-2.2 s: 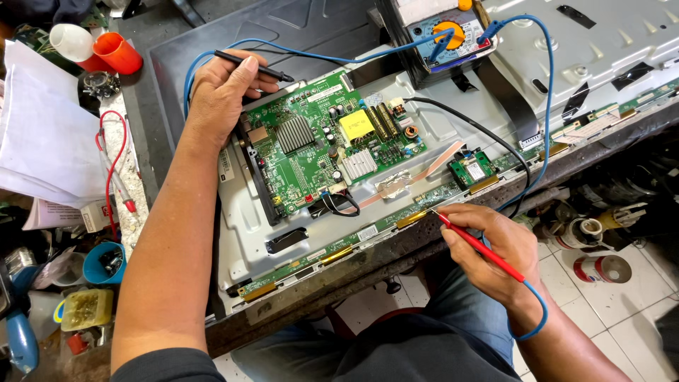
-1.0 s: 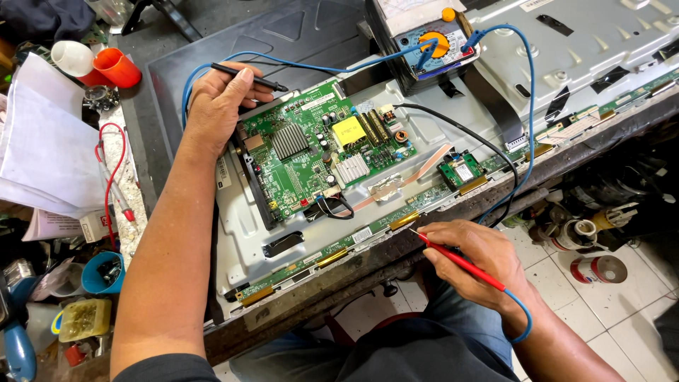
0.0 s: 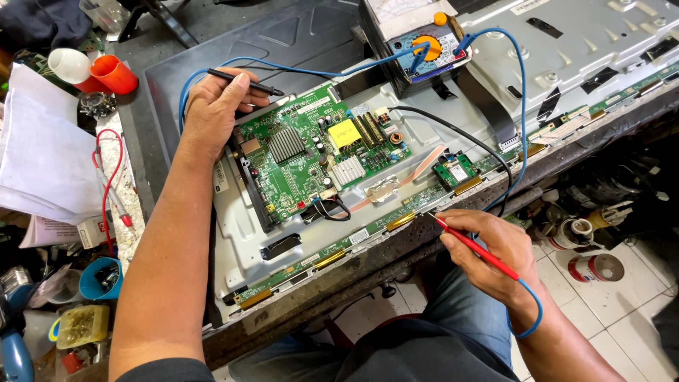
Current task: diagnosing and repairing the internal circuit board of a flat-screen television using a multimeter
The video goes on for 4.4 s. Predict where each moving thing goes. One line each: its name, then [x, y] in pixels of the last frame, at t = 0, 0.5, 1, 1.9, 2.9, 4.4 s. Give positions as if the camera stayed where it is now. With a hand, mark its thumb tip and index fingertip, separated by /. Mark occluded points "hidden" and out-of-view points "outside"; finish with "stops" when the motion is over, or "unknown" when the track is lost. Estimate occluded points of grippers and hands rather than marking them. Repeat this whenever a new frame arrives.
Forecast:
red multimeter probe: [476, 248] [478, 231] [477, 229] [475, 227] stops
right hand: [442, 236]/[442, 220] [450, 216]/[456, 200] [450, 214]/[452, 198] [449, 213]/[446, 198] [447, 211]/[446, 199] [447, 208]/[446, 198]

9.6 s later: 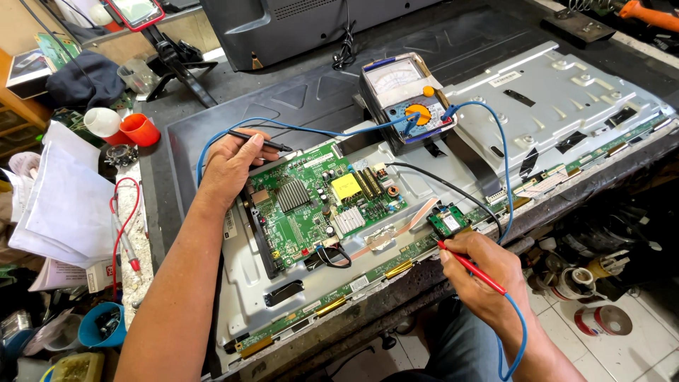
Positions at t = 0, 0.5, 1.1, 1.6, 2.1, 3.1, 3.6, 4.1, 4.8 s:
red multimeter probe: [472, 267] [479, 270] [515, 275] [510, 271] [506, 272] [492, 277] [492, 275] [492, 277] [487, 285]
right hand: [443, 253]/[445, 247] [447, 256]/[451, 246] [487, 253]/[476, 237] [479, 253]/[481, 233] [478, 253]/[476, 237] [463, 274]/[473, 236] [463, 275]/[472, 235] [463, 275]/[473, 239] [461, 276]/[466, 248]

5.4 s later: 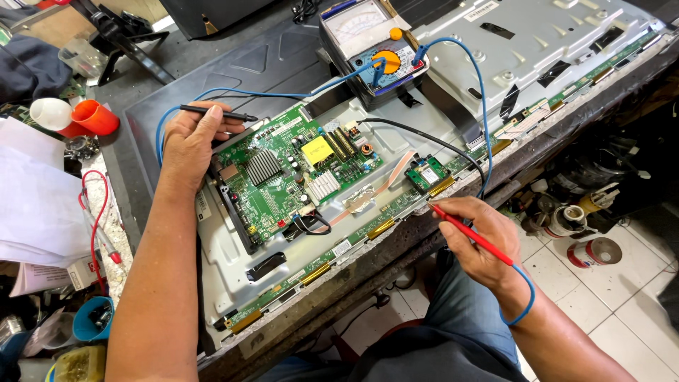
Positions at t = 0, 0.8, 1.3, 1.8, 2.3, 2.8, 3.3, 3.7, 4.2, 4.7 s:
red multimeter probe: [472, 235] [462, 226] stops
right hand: [441, 222]/[438, 205] [432, 214]/[436, 201] stops

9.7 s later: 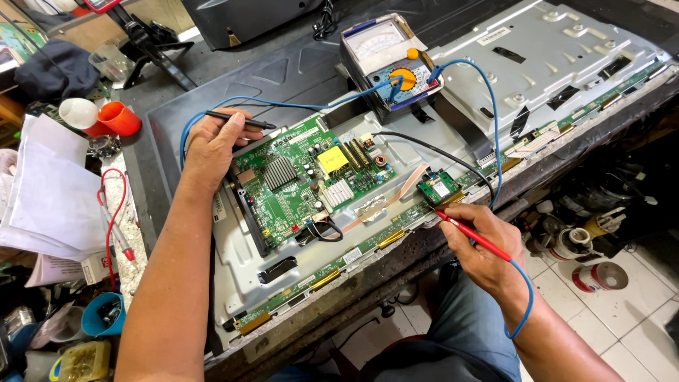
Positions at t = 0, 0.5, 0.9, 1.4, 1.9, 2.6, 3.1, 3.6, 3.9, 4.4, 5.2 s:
red multimeter probe: [474, 236] [469, 259] [465, 250] [465, 245] [462, 242] stops
right hand: [447, 224]/[449, 213] [435, 248]/[434, 237] [435, 240]/[439, 227] [433, 232]/[436, 221] stops

